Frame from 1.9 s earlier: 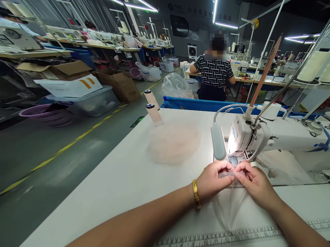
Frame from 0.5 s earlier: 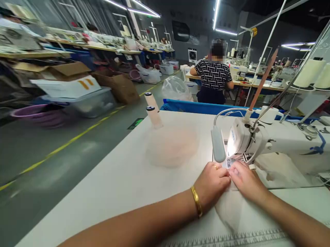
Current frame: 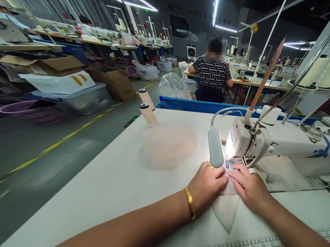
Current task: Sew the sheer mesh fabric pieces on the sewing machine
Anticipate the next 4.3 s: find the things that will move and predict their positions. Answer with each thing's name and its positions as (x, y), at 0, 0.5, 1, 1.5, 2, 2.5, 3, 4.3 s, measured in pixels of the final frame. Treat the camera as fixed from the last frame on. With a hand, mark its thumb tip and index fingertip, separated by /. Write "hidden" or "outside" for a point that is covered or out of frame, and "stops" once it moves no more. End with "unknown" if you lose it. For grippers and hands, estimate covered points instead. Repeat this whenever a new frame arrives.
sheer pale pink mesh fabric piece: (227, 201) (228, 197) (229, 196) (235, 173) (236, 179) (233, 187) (231, 182) (234, 176)
left hand: (226, 181)/(227, 182) (224, 178)/(225, 179) (219, 200)/(220, 193) (222, 175)/(226, 176) (228, 181)/(223, 187) (229, 187)/(230, 189) (228, 177)/(228, 182) (227, 182)/(228, 187)
right hand: (237, 179)/(227, 177) (236, 173)/(228, 168) (233, 200)/(233, 196) (247, 168)/(238, 164) (245, 172)/(236, 175) (238, 187)/(236, 193) (228, 199)/(227, 177) (236, 184)/(235, 191)

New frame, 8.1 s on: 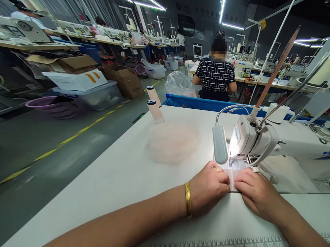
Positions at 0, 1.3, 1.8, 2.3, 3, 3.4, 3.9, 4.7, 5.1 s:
sheer pale pink mesh fabric piece: (231, 178) (228, 163) (221, 182) (224, 183) (233, 179) (233, 178) (234, 179) (236, 199) (235, 194)
left hand: (222, 190)/(226, 194) (223, 176)/(223, 166) (216, 168)/(214, 162) (217, 169)/(216, 175) (226, 180)/(237, 173) (227, 177)/(234, 177) (227, 175)/(230, 179) (228, 182)/(225, 181) (232, 180)/(228, 185)
right hand: (244, 189)/(233, 191) (241, 177)/(228, 169) (226, 216)/(214, 217) (234, 212)/(229, 211) (237, 180)/(235, 188) (237, 180)/(235, 188) (236, 182)/(234, 179) (236, 176)/(239, 180) (241, 174)/(240, 177)

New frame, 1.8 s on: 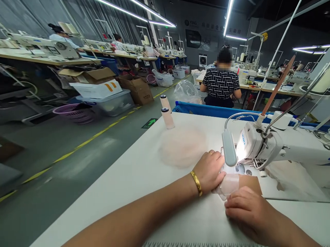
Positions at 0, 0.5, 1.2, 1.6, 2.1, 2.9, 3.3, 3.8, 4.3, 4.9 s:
sheer pale pink mesh fabric piece: (228, 185) (232, 186) (240, 182) (240, 181) (241, 182) (243, 203) (242, 198) (241, 194) (240, 190) (238, 181)
left hand: (223, 171)/(221, 166) (225, 173)/(224, 179) (233, 182)/(244, 177) (235, 180)/(241, 180) (235, 178)/(238, 182) (235, 185)/(233, 185) (239, 184)/(235, 189) (237, 186)/(237, 181) (236, 186)/(236, 181) (228, 181)/(238, 176)
right hand: (235, 217)/(223, 218) (242, 214)/(238, 213) (244, 183)/(243, 191) (244, 184)/(242, 191) (243, 185)/(241, 182) (242, 180)/(246, 184) (248, 178)/(247, 181) (246, 180)/(237, 178) (246, 179)/(237, 173) (245, 190)/(243, 196)

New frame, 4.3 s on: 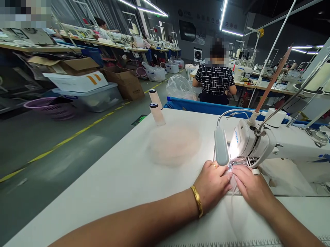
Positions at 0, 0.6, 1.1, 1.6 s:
sheer pale pink mesh fabric piece: (233, 189) (231, 180) (235, 180) (234, 178)
left hand: (229, 185)/(229, 179) (221, 180)/(231, 175) (226, 178)/(228, 184) (226, 183)/(225, 190)
right hand: (239, 177)/(230, 172) (237, 189)/(236, 194) (238, 188)/(237, 191) (237, 195)/(238, 199)

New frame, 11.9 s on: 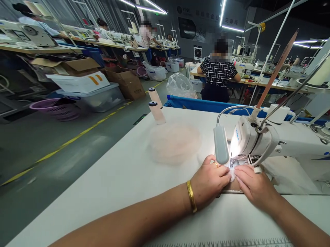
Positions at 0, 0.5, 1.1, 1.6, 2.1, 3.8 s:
sheer pale pink mesh fabric piece: (231, 173) (230, 171) (232, 166) (231, 167) (226, 167) (243, 198)
left hand: (224, 179)/(230, 181) (223, 180)/(228, 186) (225, 168)/(225, 174) (228, 166)/(225, 168) (224, 153)/(223, 154) (220, 192)/(221, 187)
right hand: (241, 177)/(232, 174) (242, 179)/(231, 180) (241, 173)/(233, 163) (239, 177)/(234, 169) (240, 176)/(234, 171) (269, 198)/(259, 191)

